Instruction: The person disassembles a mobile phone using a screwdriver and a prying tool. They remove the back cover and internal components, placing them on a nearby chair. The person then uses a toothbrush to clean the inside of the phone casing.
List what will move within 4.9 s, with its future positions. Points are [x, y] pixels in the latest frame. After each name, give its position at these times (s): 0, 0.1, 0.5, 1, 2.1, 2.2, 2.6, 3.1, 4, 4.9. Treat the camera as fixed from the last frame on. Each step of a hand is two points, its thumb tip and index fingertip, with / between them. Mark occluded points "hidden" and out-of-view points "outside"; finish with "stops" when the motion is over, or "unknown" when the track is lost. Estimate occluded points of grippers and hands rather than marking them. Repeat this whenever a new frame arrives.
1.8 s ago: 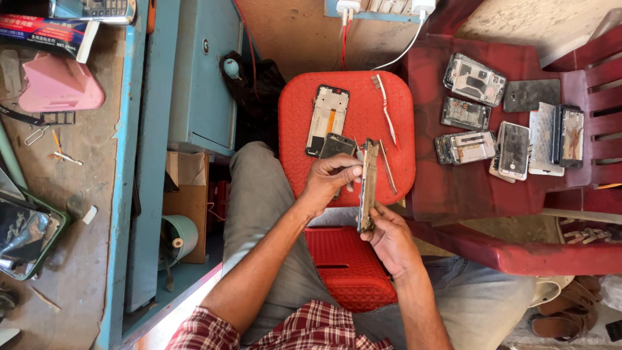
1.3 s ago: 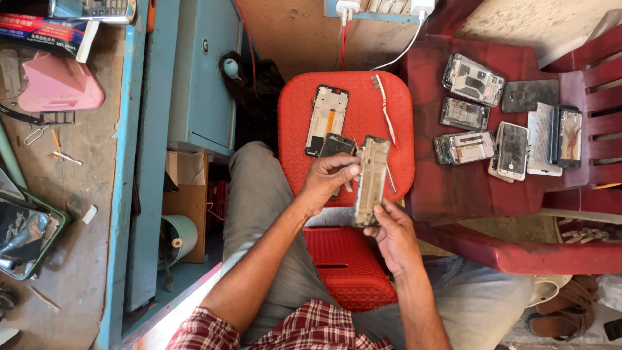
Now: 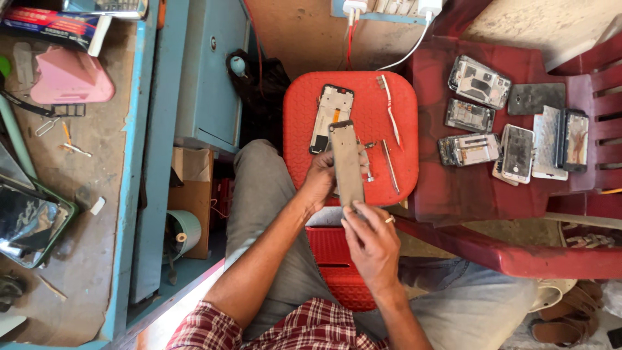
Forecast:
white phone mid-frame: [347, 165] [344, 167] [342, 168] [337, 170] [367, 165] [362, 166] [353, 169] [354, 172] [352, 285] [349, 273]
flat metal prying blade: [391, 166] [391, 166] [391, 166] [391, 166] [391, 166] [391, 166] [384, 161] [415, 172] [443, 311] [428, 300]
left hand: [351, 158]/[360, 147] [351, 159]/[362, 149] [350, 156]/[363, 150] [347, 157]/[363, 154] [352, 156]/[355, 152] [353, 156]/[356, 150] [352, 156]/[354, 151] [354, 160]/[357, 154] [363, 264]/[370, 232] [368, 247]/[371, 237]
right hand: [346, 222]/[348, 207] [342, 222]/[342, 210] [338, 226]/[333, 215] [332, 228]/[329, 218] [382, 207]/[382, 200] [378, 208]/[378, 200] [390, 179]/[398, 171] [403, 182]/[406, 177] [415, 270]/[414, 252] [397, 267]/[398, 252]

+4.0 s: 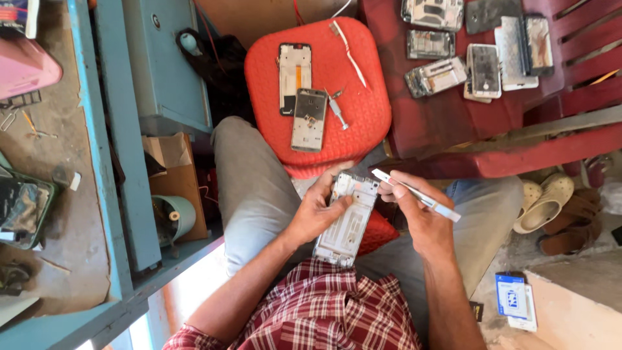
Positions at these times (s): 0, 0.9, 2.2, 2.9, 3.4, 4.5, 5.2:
flat metal prying blade: [416, 194] [403, 194] [398, 191] [387, 192] stops
left hand: [351, 198]/[351, 167] [355, 186]/[356, 176] [349, 178]/[353, 167] [346, 177]/[351, 168] [348, 179]/[352, 171] [348, 181]/[351, 175] [347, 185]/[347, 180]
right hand: [398, 187]/[394, 173] [383, 192]/[381, 179] [386, 186]/[382, 176] [373, 189]/[377, 180] [375, 191]/[377, 182] [393, 185]/[385, 183] [362, 196]/[363, 194]

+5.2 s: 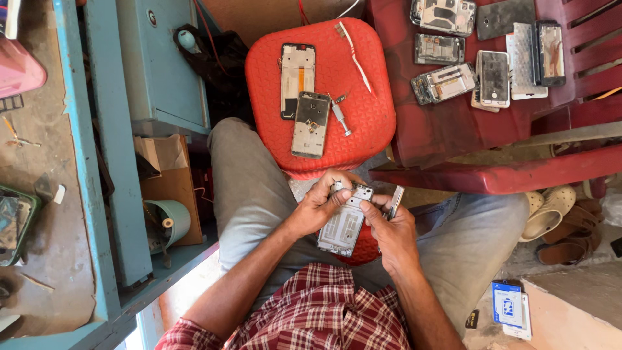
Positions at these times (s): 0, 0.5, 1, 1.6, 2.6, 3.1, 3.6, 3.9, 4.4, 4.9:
white phone mid-frame: [345, 219] [344, 218] [342, 222] [344, 231] [342, 233] [363, 233] [363, 223] [363, 219] [360, 213] [349, 212]
flat metal prying blade: [395, 203] [395, 203] [393, 204] [393, 196] [386, 197] [405, 193] [444, 215] [408, 218] [405, 219] [387, 216]
left hand: [349, 194]/[350, 189] [348, 189]/[350, 183] [349, 188]/[349, 182] [354, 197]/[354, 188] [355, 193]/[354, 184] [355, 219]/[360, 186] [354, 207]/[355, 191] [354, 206]/[354, 193] [351, 201]/[351, 188] [348, 196]/[350, 172]
right hand: [365, 205]/[365, 203] [364, 204]/[365, 202] [363, 204]/[363, 202] [370, 195]/[369, 198] [365, 196]/[363, 192] [376, 192]/[378, 187] [452, 200]/[422, 197] [406, 214]/[396, 203] [411, 224]/[401, 208] [396, 241]/[387, 219]

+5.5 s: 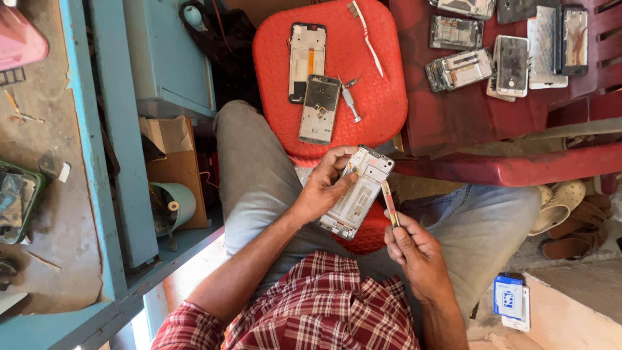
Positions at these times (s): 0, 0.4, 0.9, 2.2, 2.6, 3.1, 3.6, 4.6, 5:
white phone mid-frame: [356, 192] [356, 194] [357, 196] [360, 199] [358, 204] stops
flat metal prying blade: [391, 206] [401, 214] [397, 212] [381, 196] [384, 197] [386, 201] [392, 205] stops
left hand: [355, 176]/[357, 151] [356, 178]/[358, 151] [358, 180]/[361, 154] [360, 184]/[366, 160] [358, 187]/[366, 164] [359, 190]/[368, 168] stops
right hand: [398, 231]/[387, 214] [405, 225]/[390, 221] [400, 224]/[389, 212] [385, 206]/[385, 189] [392, 208]/[386, 190] [391, 209]/[387, 194] [388, 208]/[387, 199] stops

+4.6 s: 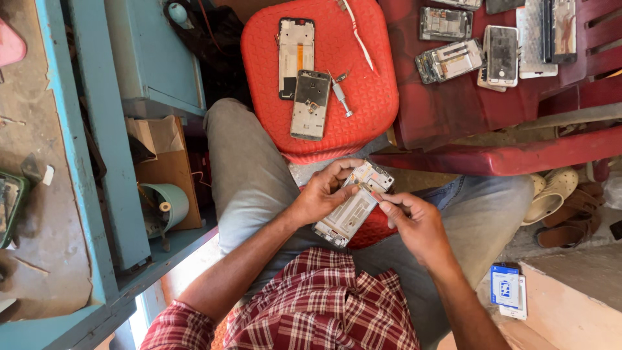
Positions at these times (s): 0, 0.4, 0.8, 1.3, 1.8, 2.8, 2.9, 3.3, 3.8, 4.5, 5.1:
flat metal prying blade: [387, 202] [387, 202] [387, 204] [384, 203] [386, 204] [383, 205] [384, 207] [374, 206] [371, 208] stops
left hand: [356, 188]/[362, 161] [356, 187]/[361, 161] [356, 187]/[361, 161] [356, 188]/[361, 163] [356, 189]/[361, 163] [355, 190]/[361, 165] [355, 191]/[362, 165] [355, 194]/[363, 170] stops
right hand: [383, 204]/[379, 197] [383, 204]/[379, 196] [381, 205]/[378, 196] [382, 205]/[382, 207] [382, 207]/[384, 207] [379, 206]/[379, 208] [378, 208]/[381, 208] [377, 210]/[372, 218] [376, 214]/[370, 227] stops

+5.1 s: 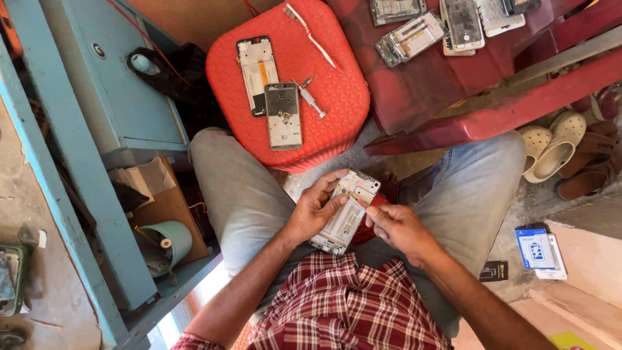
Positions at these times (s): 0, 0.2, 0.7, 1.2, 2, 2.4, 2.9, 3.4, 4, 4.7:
white phone mid-frame: [344, 212] [344, 211] [344, 211] [344, 210] [347, 208] [347, 211] [351, 210] [356, 200] [349, 196] [330, 173]
flat metal prying blade: [364, 204] [363, 204] [361, 204] [361, 204] [374, 193] [375, 193] [374, 191] [387, 186] [346, 198] [328, 163]
left hand: [346, 199]/[347, 172] [345, 199]/[347, 171] [345, 199]/[347, 170] [345, 198]/[346, 168] [341, 191]/[344, 185] [340, 190]/[345, 186] [329, 180]/[337, 178] [341, 197]/[349, 194] [338, 192]/[344, 189] [321, 172]/[322, 167]
right hand: [371, 208]/[370, 225] [374, 207]/[372, 226] [370, 207]/[368, 225] [371, 205]/[368, 225] [365, 204]/[367, 204] [363, 205]/[368, 208] [365, 204]/[367, 206] [376, 196]/[375, 198] [344, 201]/[347, 187] [331, 169]/[336, 163]

